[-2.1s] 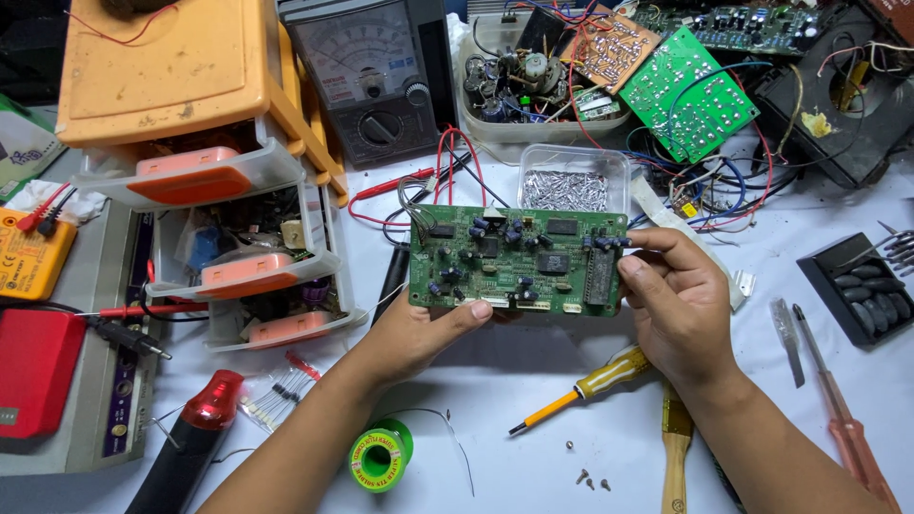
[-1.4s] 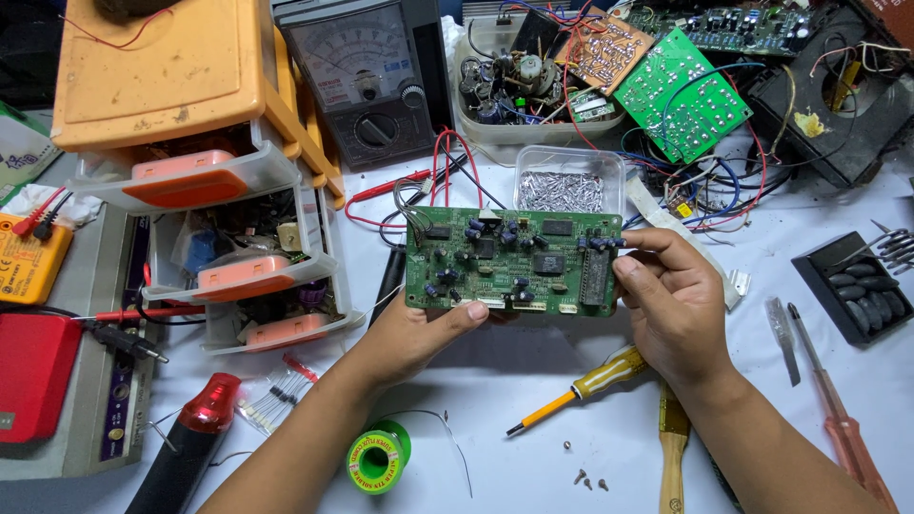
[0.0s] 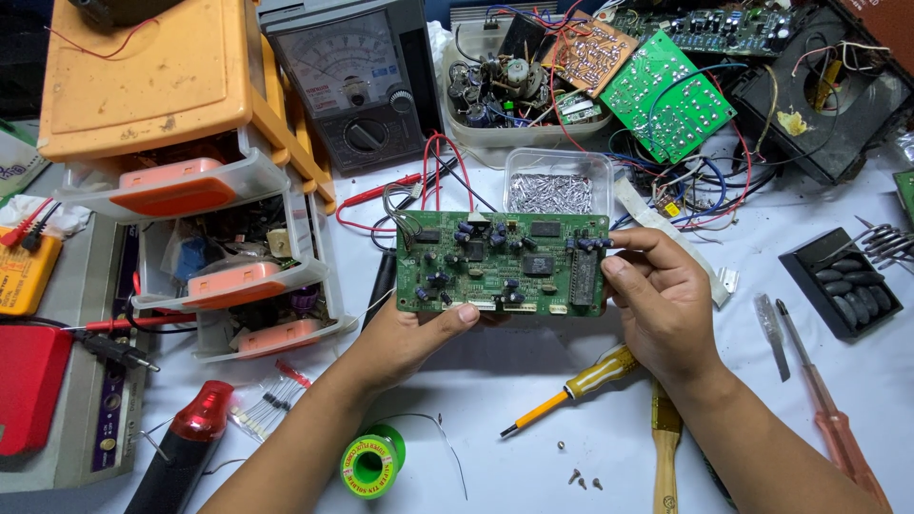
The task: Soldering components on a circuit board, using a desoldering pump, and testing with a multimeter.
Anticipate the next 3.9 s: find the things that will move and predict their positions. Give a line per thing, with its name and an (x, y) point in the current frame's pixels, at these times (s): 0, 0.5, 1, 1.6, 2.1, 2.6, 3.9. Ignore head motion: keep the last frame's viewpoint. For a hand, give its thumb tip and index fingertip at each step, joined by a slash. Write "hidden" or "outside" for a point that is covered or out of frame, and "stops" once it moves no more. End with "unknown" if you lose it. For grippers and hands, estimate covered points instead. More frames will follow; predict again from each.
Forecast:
left hand: (466, 316)/(479, 282) (469, 312)/(479, 280) (466, 316)/(477, 280) (470, 312)/(482, 280) (468, 310)/(482, 282) (469, 312)/(481, 282) (477, 309)/(496, 294)
right hand: (616, 266)/(609, 242) (616, 265)/(608, 241) (617, 266)/(609, 242) (615, 267)/(608, 242) (615, 266)/(607, 240) (615, 265)/(607, 241) (591, 272)/(599, 229)

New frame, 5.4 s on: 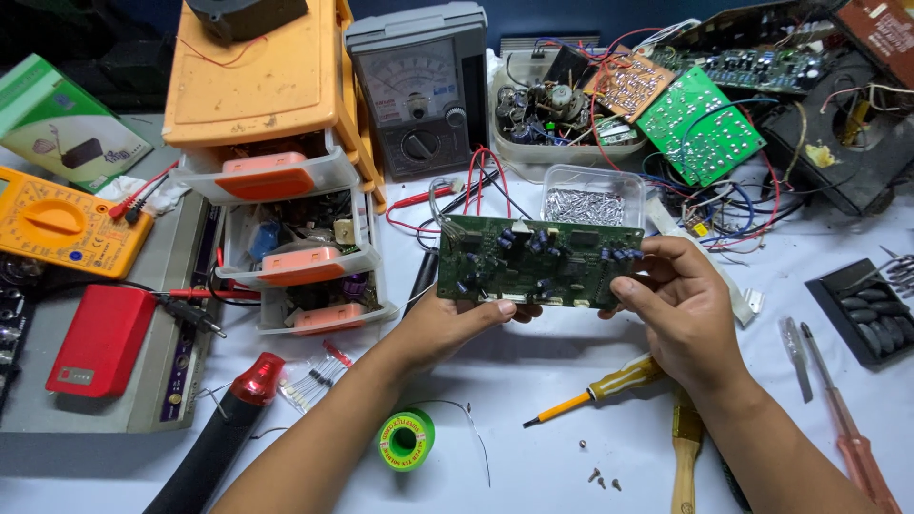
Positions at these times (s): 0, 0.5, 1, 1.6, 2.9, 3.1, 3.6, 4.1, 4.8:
green circuit board with chips and grey cable: (538, 263) (592, 234) (576, 294) (532, 263) (593, 282) (567, 299) stops
black and yellow desoldering pump: (423, 280) (423, 280) (423, 280) (423, 280) (423, 280) (423, 280) (423, 280) (399, 356) (669, 146)
left hand: (521, 312)/(527, 294) (515, 293)/(508, 323) (502, 296)/(526, 243) (495, 277)/(487, 226) (473, 265)/(479, 223) (454, 262)/(471, 232) (446, 287)/(447, 222) (350, 392)/(340, 332) (290, 412)/(286, 383)
right hand: (611, 287)/(630, 247) (685, 270)/(723, 230) (592, 412)/(586, 410) (655, 271)/(652, 242) (623, 249)/(603, 242) (582, 255)/(566, 258) (583, 260)/(570, 242) (416, 345)/(414, 350) (625, 206)/(629, 186)

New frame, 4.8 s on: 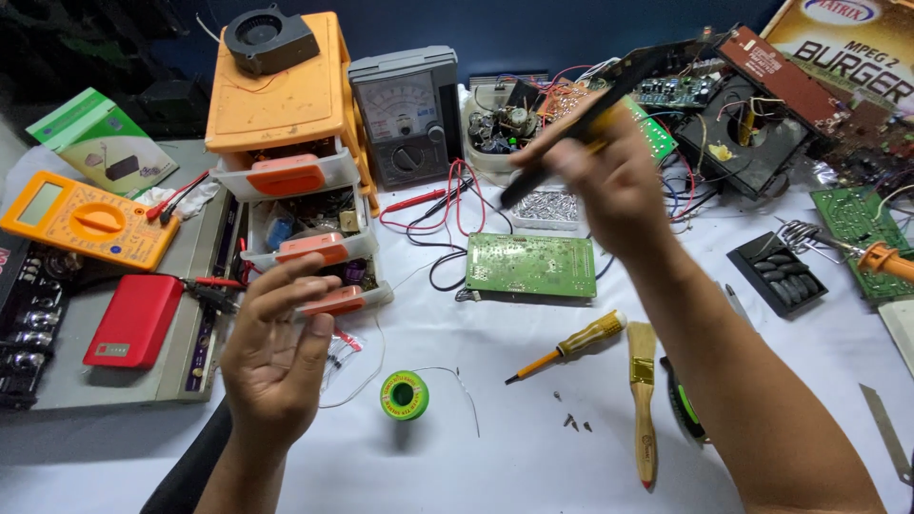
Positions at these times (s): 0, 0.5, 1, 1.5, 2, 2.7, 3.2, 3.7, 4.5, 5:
black and yellow desoldering pump: (586, 126) (616, 75) (592, 87) (590, 100) (599, 80) (587, 107) (583, 90) (570, 102) (584, 112) (602, 113)
left hand: (321, 318)/(319, 291) (490, 391)/(510, 383) (490, 393)/(505, 386) (487, 393)/(503, 382) stops
right hand: (551, 152)/(552, 140) (609, 76)/(599, 52) (650, 57)/(586, 117) (628, 67)/(589, 117) (600, 78)/(587, 91) (618, 86)/(591, 113) (581, 86)/(576, 99) (642, 61)/(583, 120) (665, 65)/(593, 129) (631, 90)/(608, 95)

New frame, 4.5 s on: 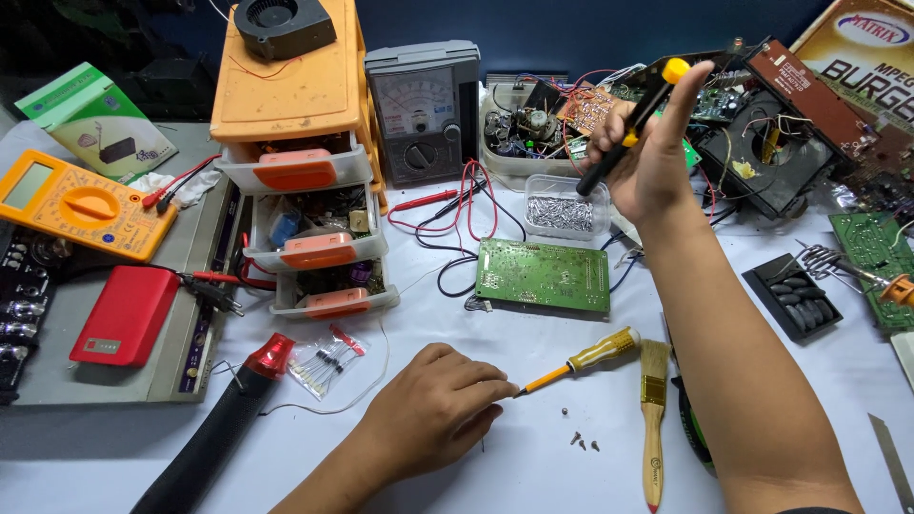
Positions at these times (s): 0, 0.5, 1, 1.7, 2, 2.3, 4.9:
black and yellow desoldering pump: (631, 127) (641, 126) (617, 118) (523, 149) (443, 207) (445, 224) (425, 222)
orange-handled soldering iron: (898, 290) (898, 290) (898, 290) (898, 290) (898, 290) (898, 290) outside
left hand: (492, 405)/(512, 393) (491, 405)/(511, 393) (468, 376)/(496, 352) (547, 199)/(558, 171) (471, 224)/(471, 201) (461, 239)/(465, 219) (434, 236)/(447, 209)
right hand: (714, 80)/(623, 140) (664, 101)/(639, 105) (590, 117)/(592, 108) (525, 193)/(533, 137) (716, 276)/(742, 214) (764, 363)/(763, 348) outside

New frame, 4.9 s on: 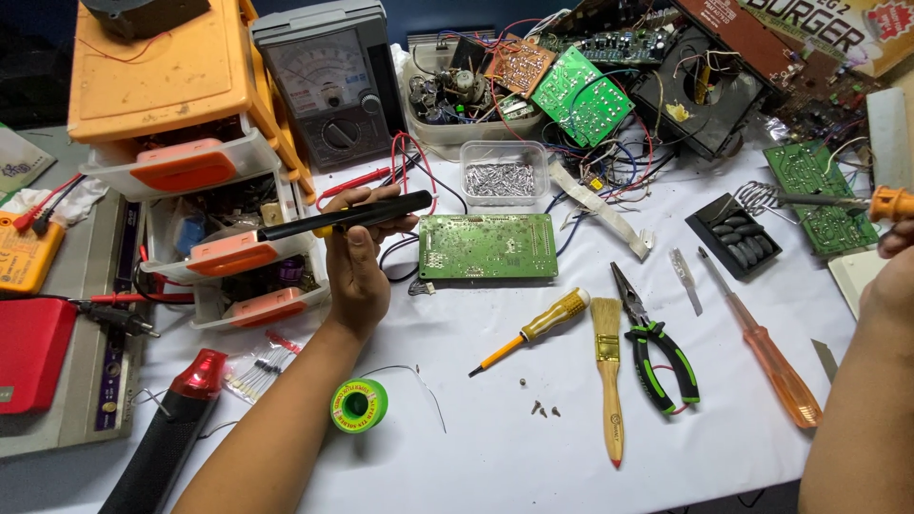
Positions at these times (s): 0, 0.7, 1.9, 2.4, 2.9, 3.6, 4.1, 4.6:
black and yellow desoldering pump: (346, 217) (325, 226) (459, 330) (399, 345) (316, 351) stops
red multimeter probe: (356, 181) (356, 181) (356, 181) (356, 181) (356, 181) (356, 181) (356, 181) (340, 195)
orange-handled soldering iron: (888, 204) (843, 218) (852, 233) stops
left hand: (356, 232)/(371, 198) (359, 231)/(361, 201) (407, 286)/(430, 267) (349, 311)/(380, 322) (335, 328)/(375, 312) (340, 436)/(331, 393) (399, 371)/(399, 341) (405, 394)/(418, 377)
right hand: outside/(913, 196) (876, 242)/(859, 242) (731, 341)/(749, 326) (723, 335)/(736, 320) (730, 329)/(743, 315) (613, 336)/(611, 318) (408, 154)/(422, 164) (378, 191)/(378, 191)

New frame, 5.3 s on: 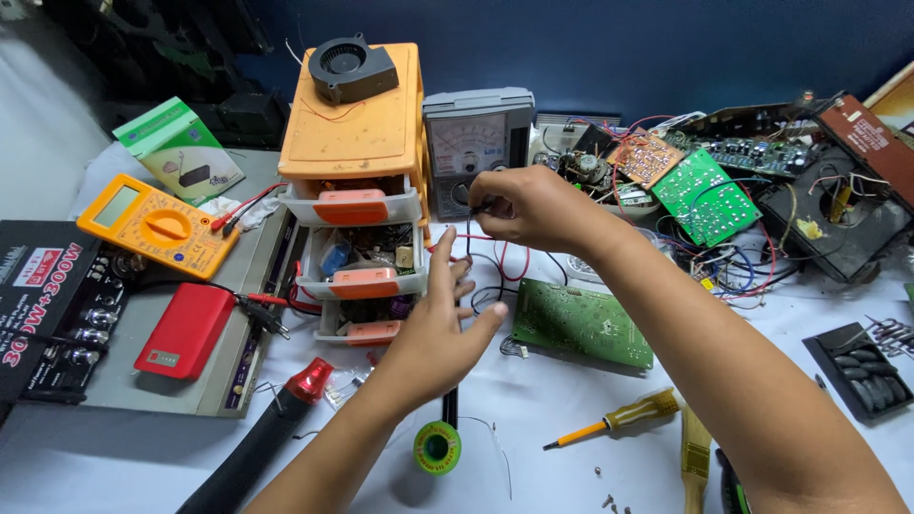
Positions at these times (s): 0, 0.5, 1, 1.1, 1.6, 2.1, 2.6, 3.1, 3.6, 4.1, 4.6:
red multimeter probe: (459, 215) (470, 192) (465, 188) (465, 179) (477, 106) (506, 143) (498, 132) (627, 42) (602, 104) (575, 172) (576, 151)
black multimeter probe: (483, 208) (493, 200) (487, 173) (498, 170) (529, 125) (531, 139) (459, 139) (386, 122) (424, 89) (511, 132) (485, 197)
left hand: (500, 312)/(448, 234) (488, 248)/(483, 185) (483, 201)/(491, 168) (487, 190)/(492, 159) (504, 134)/(524, 128) (471, 143)/(514, 119) (455, 149)/(492, 126) (335, 129)/(351, 50) (341, 132)/(362, 75) (454, 194)/(461, 144) (511, 204)/(536, 164)
right hand: (485, 219)/(473, 210) (499, 208)/(489, 189) (495, 197)/(480, 158) (501, 174)/(479, 151) (492, 132)/(467, 120) (507, 134)/(498, 124) (501, 137)/(501, 143) (640, 23)/(643, 14) unknown

